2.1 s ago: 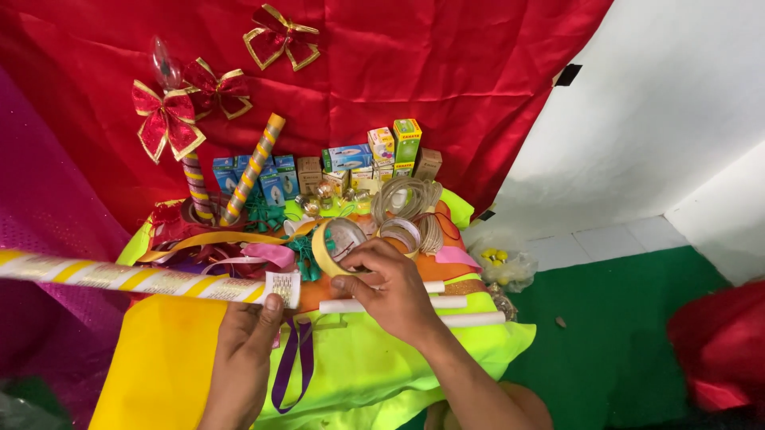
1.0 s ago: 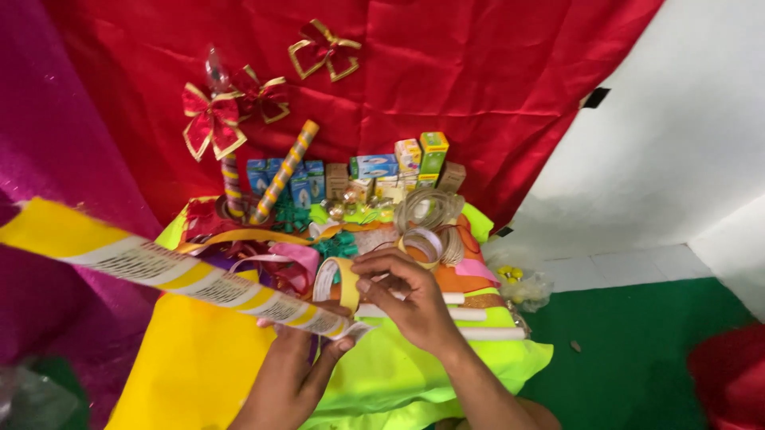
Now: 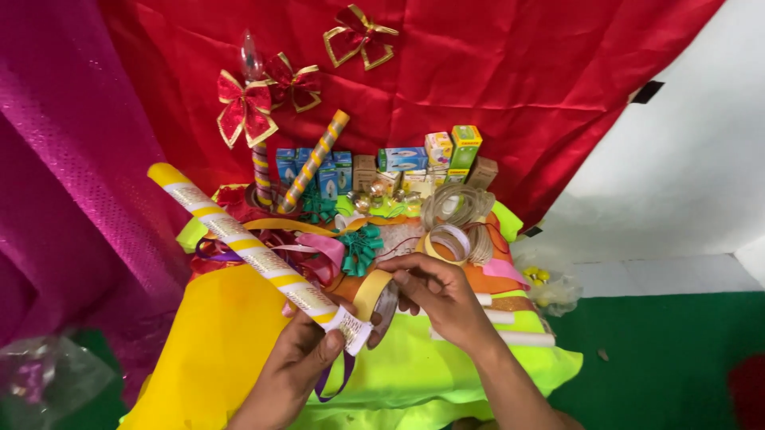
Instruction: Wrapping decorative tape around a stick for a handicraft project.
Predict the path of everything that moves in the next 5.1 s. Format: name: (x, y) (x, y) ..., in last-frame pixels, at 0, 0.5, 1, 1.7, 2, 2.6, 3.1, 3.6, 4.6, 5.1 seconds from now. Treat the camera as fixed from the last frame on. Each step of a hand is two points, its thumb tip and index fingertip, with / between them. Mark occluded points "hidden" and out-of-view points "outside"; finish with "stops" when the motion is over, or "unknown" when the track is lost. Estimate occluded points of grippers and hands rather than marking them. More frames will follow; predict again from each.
yellow stick wrapped in white glitter ribbon: (257, 254) (258, 254) (246, 230) (177, 254) (262, 250) (250, 252) (253, 254) (252, 256) (231, 259) (233, 253)
yellowish adhesive tape roll: (377, 305) (373, 296) (372, 282) (391, 276) (385, 276) (373, 293) (378, 303) (380, 299) (348, 285) (360, 276)
left hand: (339, 334)/(353, 316) (331, 324)/(343, 304) (328, 302)/(342, 284) (300, 290)/(308, 272) (343, 320)/(364, 291) (353, 335)/(359, 309) (335, 336)/(349, 314) (328, 335)/(348, 314) (294, 300)/(319, 290) (335, 316)/(353, 285)
right hand: (397, 276)/(380, 270) (397, 276)/(378, 263) (399, 266)/(385, 251) (378, 302)/(378, 273) (393, 285)/(394, 297) (393, 285)/(387, 304) (394, 294)/(380, 272) (409, 274)/(395, 272) (356, 318)/(358, 307) (384, 293)/(388, 255)

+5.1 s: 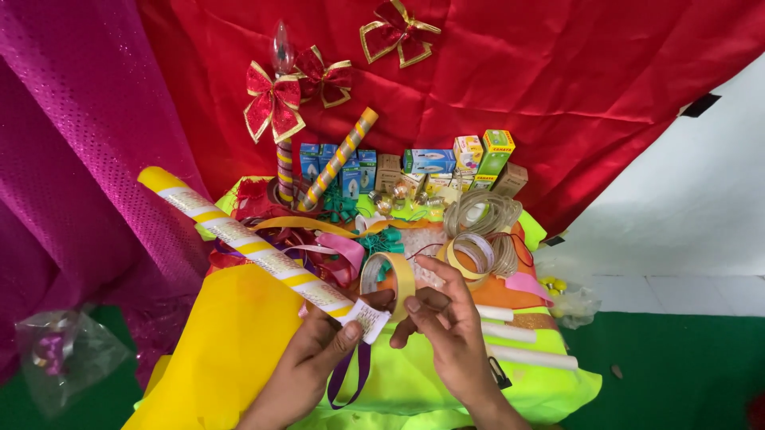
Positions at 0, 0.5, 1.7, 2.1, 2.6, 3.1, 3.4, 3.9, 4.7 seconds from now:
yellow stick wrapped in white glitter ribbon: (261, 253) (245, 258) (217, 269) (222, 264) (244, 258) (278, 246) (277, 244) (291, 243) (288, 243)
yellowish adhesive tape roll: (387, 284) (389, 291) (377, 289) (385, 296) (386, 299) (388, 313) stops
left hand: (362, 326)/(380, 293) (370, 341)/(377, 302) (358, 338)/(358, 308) (362, 340)/(368, 303) (369, 349)/(371, 321) (369, 363)/(375, 338) stops
right hand: (411, 303)/(416, 262) (425, 292)/(415, 274) (402, 312)/(413, 309) (408, 304)/(415, 289) (410, 303)/(408, 289) (412, 307)/(402, 292) (412, 311)/(402, 293) (409, 321)/(406, 301) (408, 322)/(407, 300)

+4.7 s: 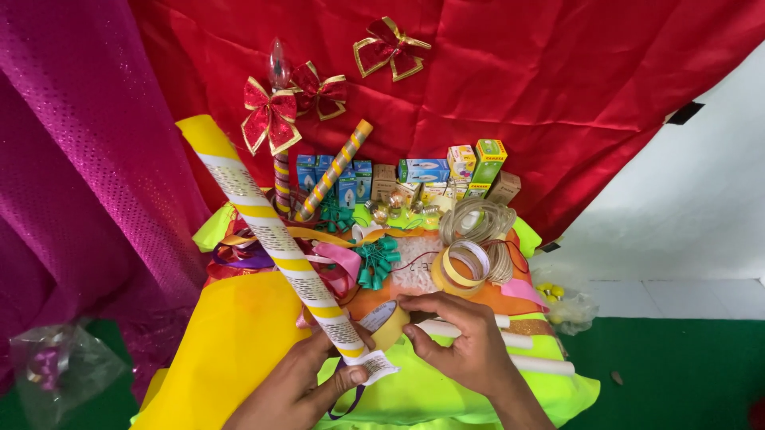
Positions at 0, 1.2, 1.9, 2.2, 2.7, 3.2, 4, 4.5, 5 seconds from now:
yellow stick wrapped in white glitter ribbon: (285, 253) (290, 253) (291, 252) (304, 250) (292, 248) (320, 256) (338, 266) (288, 247) (288, 253)
yellowish adhesive tape roll: (382, 325) (384, 330) (385, 331) (388, 335) (370, 319) (369, 320) (378, 337) (366, 320) (378, 324)
left hand: (362, 372)/(369, 347) (364, 373)/(374, 348) (363, 374)/(374, 351) (365, 374)/(373, 351) (363, 363)/(370, 308) (368, 372)/(370, 342) (374, 388)/(383, 339) (361, 369)/(371, 326) (367, 373)/(371, 351)
right hand: (403, 329)/(402, 308) (407, 331)/(395, 309) (403, 334)/(395, 311) (411, 322)/(399, 315) (397, 330)/(395, 313) (398, 329)/(394, 321) (412, 342)/(415, 338) (395, 324)/(393, 317) (410, 306)/(405, 309)

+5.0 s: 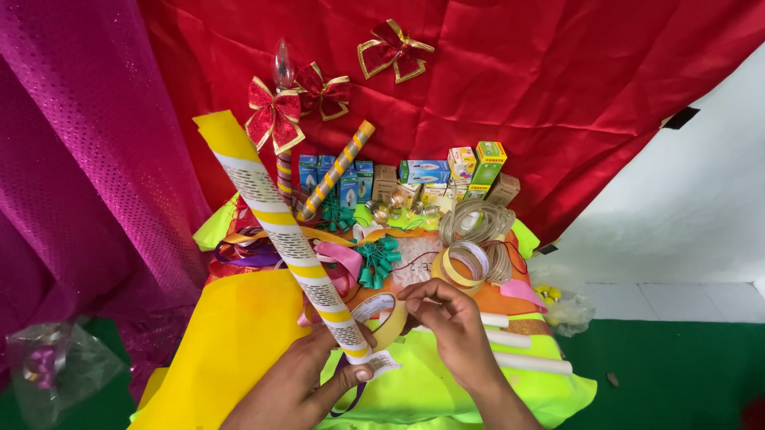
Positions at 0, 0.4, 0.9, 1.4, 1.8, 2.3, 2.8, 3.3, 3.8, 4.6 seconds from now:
yellow stick wrapped in white glitter ribbon: (293, 248) (274, 246) (268, 249) (268, 259) (242, 251) (253, 249) (258, 250) (267, 252) (283, 236) (270, 242)
yellowish adhesive tape roll: (380, 320) (378, 311) (372, 303) (388, 304) (395, 311) (386, 306) (379, 309) (382, 310) (390, 303) (396, 302)
left hand: (370, 368)/(374, 346) (364, 362)/(370, 327) (366, 356)/(367, 326) (372, 352)/(377, 321) (352, 331)/(354, 305) (362, 336)/(362, 313) (369, 343)/(373, 321) (375, 345)/(379, 316) (380, 332)/(371, 287) (376, 328)/(361, 280)
right hand: (412, 303)/(406, 306) (426, 296)/(406, 290) (389, 320)/(391, 280) (397, 312)/(405, 273) (406, 307)/(397, 292) (380, 340)/(377, 306) (377, 335)/(375, 314) (376, 335)/(382, 304) (377, 327)/(390, 293) (376, 325)/(390, 295)

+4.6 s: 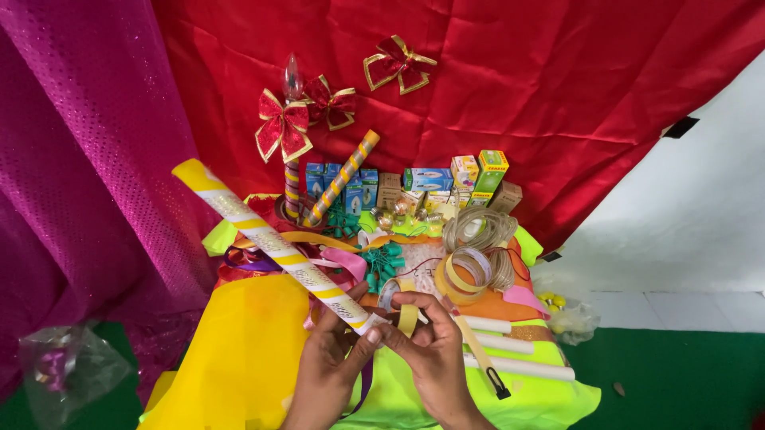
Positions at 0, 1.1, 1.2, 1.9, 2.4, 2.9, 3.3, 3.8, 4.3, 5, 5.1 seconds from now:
yellow stick wrapped in white glitter ribbon: (277, 247) (280, 248) (280, 251) (280, 249) (284, 245) (276, 252) (276, 249) (300, 256) (304, 254) (315, 255) (317, 258)
yellowish adhesive tape roll: (399, 307) (402, 307) (404, 307) (404, 304) (405, 305) (408, 305) (411, 304) (412, 287) (397, 293) (404, 304) (403, 304)
left hand: (379, 332)/(365, 285) (384, 333)/(374, 304) (386, 333)/(374, 304) (385, 335)/(374, 307) (385, 336)/(370, 310) (385, 338)/(374, 315) (383, 332)/(373, 318) (387, 347)/(385, 321) (394, 352)/(390, 317) (389, 352)/(386, 327) (388, 359)/(386, 334)
right hand: (379, 330)/(393, 300) (382, 330)/(390, 310) (382, 329)/(392, 309) (381, 331)/(392, 305) (385, 331)/(394, 312) (387, 328)/(396, 310) (385, 325)/(397, 308) (406, 314)/(408, 286) (390, 326)/(412, 271) (383, 327)/(394, 283) (384, 334)/(391, 292)

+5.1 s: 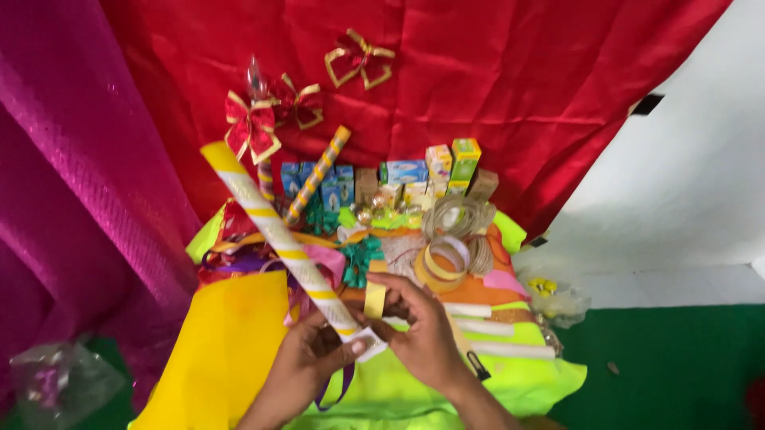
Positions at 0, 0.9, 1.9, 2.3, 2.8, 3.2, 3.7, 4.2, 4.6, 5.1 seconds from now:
yellow stick wrapped in white glitter ribbon: (290, 252) (292, 333) (322, 348) (336, 347) (327, 336) (288, 259) (299, 268) (292, 267) (304, 267) (298, 265)
yellowish adhesive tape roll: (377, 291) (371, 360) (373, 382) (386, 381) (375, 373) (366, 316) (371, 325) (366, 319) (370, 309) (359, 316)
left hand: (366, 346)/(363, 322) outside/(368, 378) outside/(379, 415) outside/(386, 416) outside/(372, 410) (338, 362)/(342, 336) (334, 361)/(346, 335) (347, 353)/(348, 330) (358, 357)/(361, 326) (356, 358)/(359, 313)
right hand: (359, 321)/(364, 280) (371, 380)/(379, 350) (394, 380)/(393, 378) (411, 365)/(408, 365) (416, 359)/(418, 351) (400, 296)/(391, 281) (396, 309)/(379, 296) (375, 329)/(372, 305) (378, 323)/(383, 309) (365, 334)/(363, 312)

